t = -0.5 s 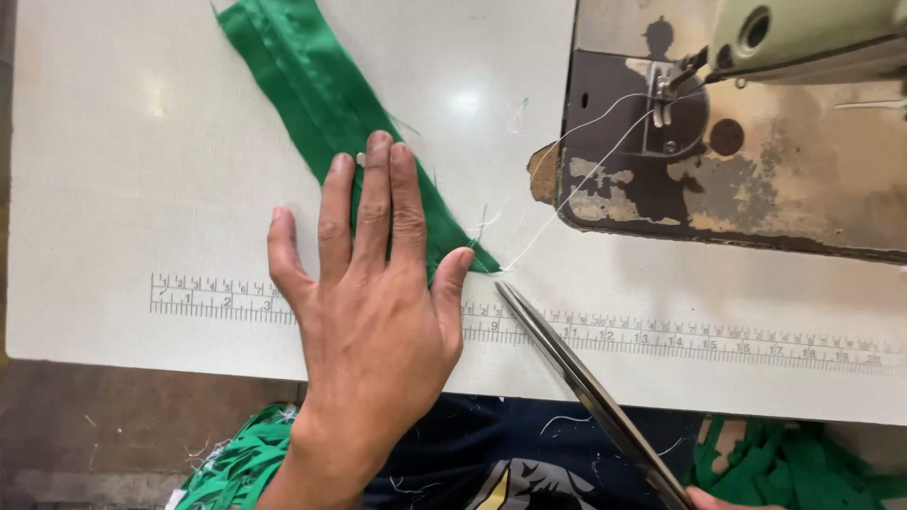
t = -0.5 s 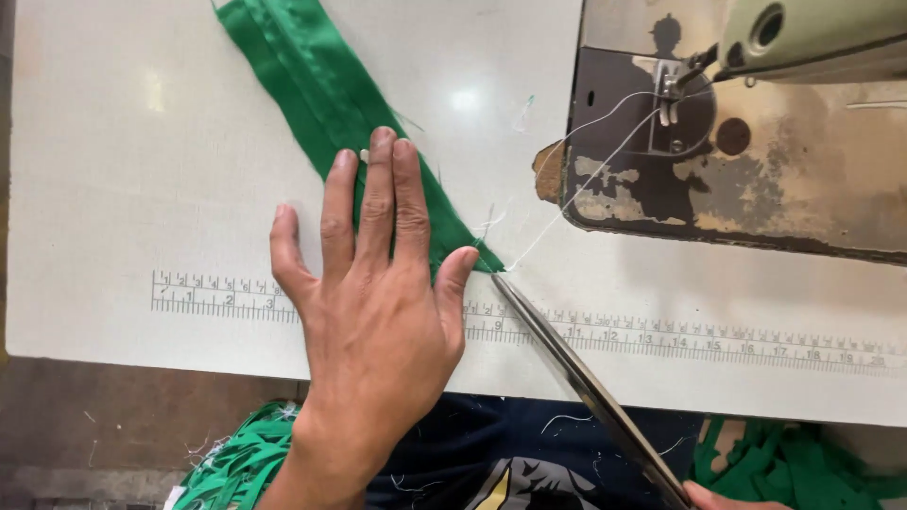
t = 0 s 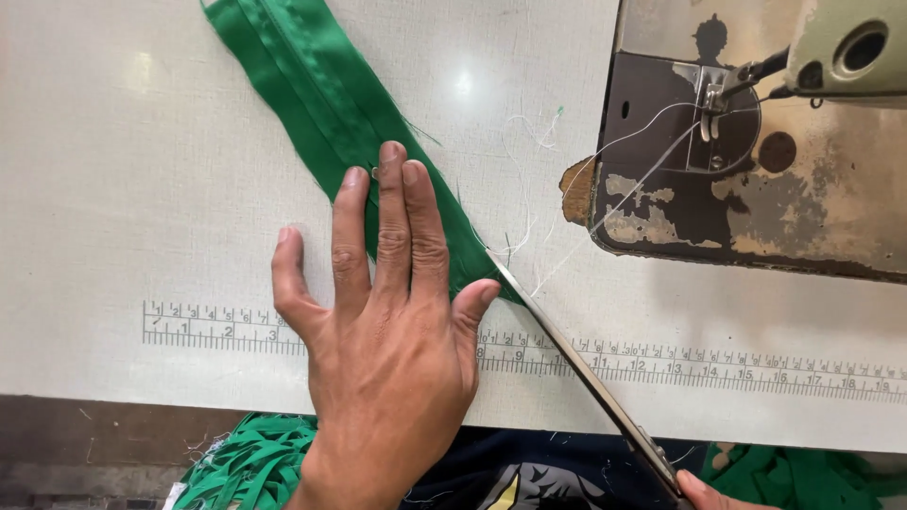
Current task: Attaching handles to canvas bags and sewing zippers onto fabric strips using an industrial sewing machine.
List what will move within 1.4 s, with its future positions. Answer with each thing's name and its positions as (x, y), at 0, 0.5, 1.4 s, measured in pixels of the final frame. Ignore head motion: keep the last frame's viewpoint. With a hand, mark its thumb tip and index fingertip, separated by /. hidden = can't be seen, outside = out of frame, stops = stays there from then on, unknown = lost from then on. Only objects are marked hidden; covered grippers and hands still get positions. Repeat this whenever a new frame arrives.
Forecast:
green fabric zipper strip: (361, 142) (390, 153) (431, 326)
large metal scissors: (624, 422) (798, 388) outside
left hand: (495, 278)/(414, 167) (511, 285)/(436, 169) (599, 490)/(554, 374)
right hand: (740, 508)/(722, 455) (805, 497)/(806, 455) (412, 191)/(437, 2)

